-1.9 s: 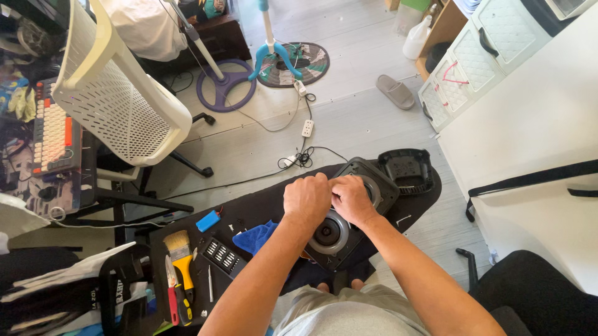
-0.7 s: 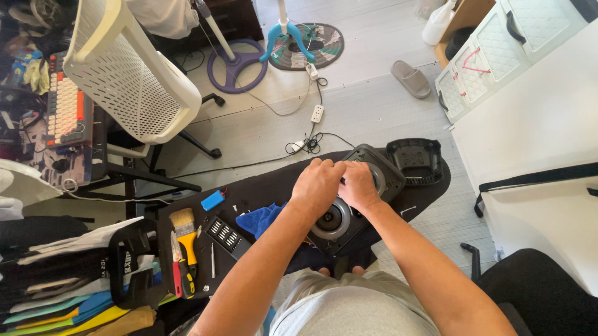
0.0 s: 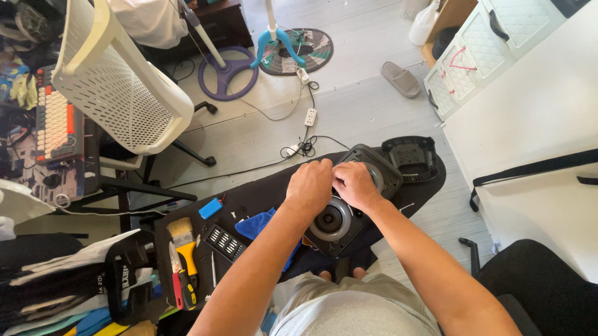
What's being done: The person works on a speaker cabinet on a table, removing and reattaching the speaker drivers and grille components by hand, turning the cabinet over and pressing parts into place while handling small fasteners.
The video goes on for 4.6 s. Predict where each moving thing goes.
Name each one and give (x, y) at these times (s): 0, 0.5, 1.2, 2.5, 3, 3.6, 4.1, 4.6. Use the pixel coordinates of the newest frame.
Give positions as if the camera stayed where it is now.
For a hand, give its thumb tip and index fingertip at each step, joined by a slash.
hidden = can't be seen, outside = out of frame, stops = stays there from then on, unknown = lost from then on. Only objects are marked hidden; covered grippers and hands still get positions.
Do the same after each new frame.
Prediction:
small dark screwdriver: hidden hidden (344, 182) (245, 257) (248, 271) (267, 225) hidden hidden
small silver screw: hidden hidden hidden hidden (260, 221) (279, 216) (357, 218) hidden
left hand: (333, 180)/(324, 174) (330, 180)/(331, 172) (345, 171)/(331, 177) (252, 251)/(251, 250) (256, 264)/(255, 264) (273, 221)/(272, 213) (355, 221)/(358, 215) (384, 192)/(384, 189)
right hand: (332, 180)/(332, 179) (329, 180)/(332, 175) (347, 182)/(348, 173) (266, 212)/(268, 211) (257, 219)/(258, 211) (286, 217)/(283, 218) (365, 218)/(359, 217) (382, 206)/(397, 191)

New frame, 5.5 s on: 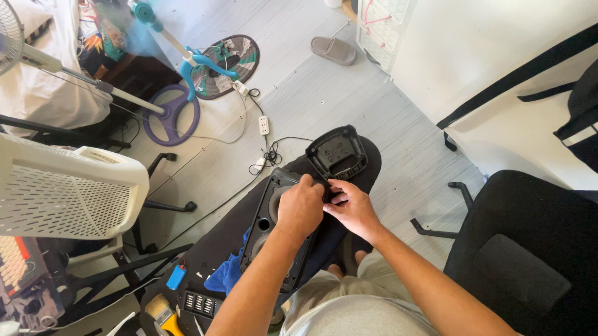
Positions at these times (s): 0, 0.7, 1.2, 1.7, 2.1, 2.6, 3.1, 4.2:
small dark screwdriver: hidden (302, 185) (306, 182) (308, 183) (310, 183) (328, 190) stops
left hand: (318, 202)/(317, 197) (308, 183)/(307, 173) (314, 178)/(311, 170) (316, 178)/(313, 170) (318, 181)/(315, 172) (332, 195)/(327, 178) (324, 190)/(322, 177) (326, 191)/(323, 185)
right hand: (324, 207)/(329, 181) (333, 204)/(335, 180) (331, 203)/(333, 185) (331, 204)/(333, 185) (331, 205)/(333, 186) (334, 200)/(332, 183) (333, 192)/(330, 182) (330, 186)/(329, 181)

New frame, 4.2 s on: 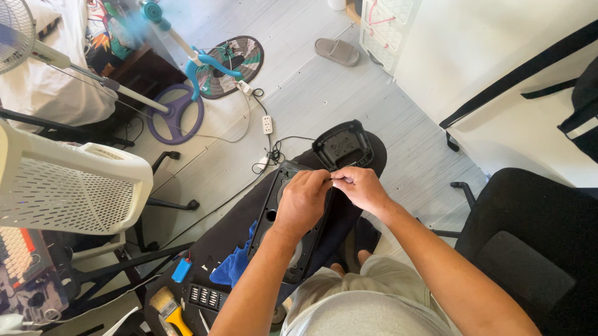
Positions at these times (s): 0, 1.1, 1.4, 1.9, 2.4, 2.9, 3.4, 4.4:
left hand: (331, 184)/(328, 177) (334, 184)/(336, 166) (343, 179)/(341, 167) (337, 180)/(339, 165) (337, 182)/(340, 165) (338, 186)/(337, 181) (337, 174)/(327, 174) (340, 176)/(327, 179)

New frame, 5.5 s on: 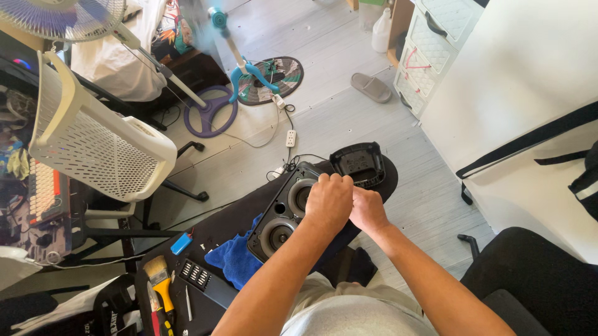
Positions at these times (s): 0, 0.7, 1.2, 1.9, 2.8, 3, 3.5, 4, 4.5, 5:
left hand: (344, 196)/(342, 190) (342, 196)/(342, 186) (344, 194)/(343, 187) (344, 196)/(342, 188) (352, 182)/(339, 191) (344, 192)/(341, 187) (347, 189)/(339, 188) (349, 187)/(338, 192) (347, 195)/(346, 187) (351, 191)/(347, 189)

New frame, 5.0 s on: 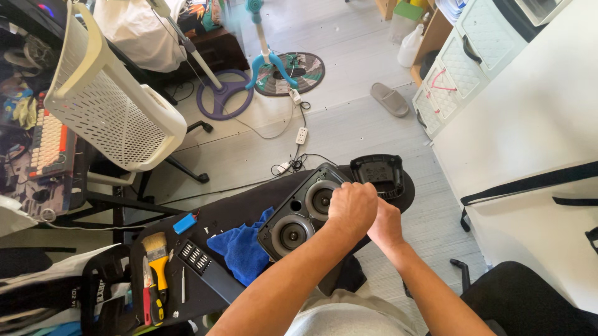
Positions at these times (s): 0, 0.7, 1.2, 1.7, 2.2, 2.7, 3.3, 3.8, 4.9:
small dark screwdriver: hidden hidden hidden hidden hidden (231, 268) (226, 271) (224, 252) (264, 231)
small silver screw: hidden hidden hidden hidden hidden hidden hidden (233, 242) (347, 225)
left hand: (367, 201)/(362, 198) (378, 204)/(374, 201) (380, 202)/(372, 202) (379, 208)/(377, 201) (244, 196)/(244, 196) (211, 251)/(214, 248) (219, 259)/(222, 258) (228, 247)/(229, 243) (273, 229)/(265, 222)
right hand: (360, 205)/(364, 203) (365, 210)/(372, 205) (364, 209)/(372, 208) (364, 212)/(370, 212) (305, 211)/(308, 201) (241, 225)/(244, 224) (243, 231)/(244, 228) (237, 239)/(242, 237) (349, 229)/(350, 227)

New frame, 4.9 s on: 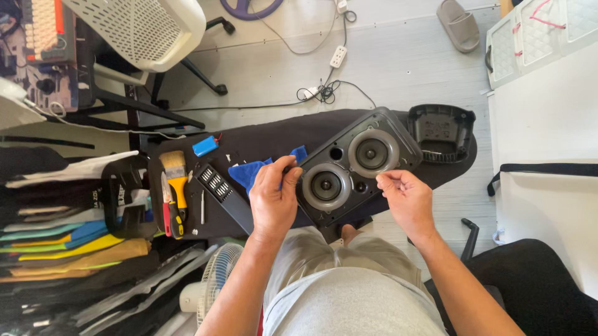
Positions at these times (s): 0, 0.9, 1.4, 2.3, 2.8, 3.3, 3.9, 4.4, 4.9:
small dark screwdriver: (288, 170) (332, 179) (302, 187) hidden hidden hidden (320, 203) (315, 199) (315, 198)
small silver screw: (378, 175) (387, 183) (353, 205) (363, 205) (362, 202) (361, 201) (350, 207) (341, 216) (342, 214)
left hand: (298, 169)/(291, 160) (343, 181)/(340, 170) (314, 189)/(311, 180) (342, 230)/(351, 218) (347, 238)/(352, 235) (341, 233)/(348, 229) (330, 206)/(329, 200) (324, 200)/(324, 193) (323, 201)/(323, 193)
right hand: (380, 180)/(381, 177) (386, 189)/(387, 182) (355, 210)/(355, 205) (363, 208)/(365, 203) (363, 206)/(365, 203) (362, 204)/(364, 201) (353, 210)/(355, 206) (344, 220)/(346, 216) (345, 220)/(345, 215)

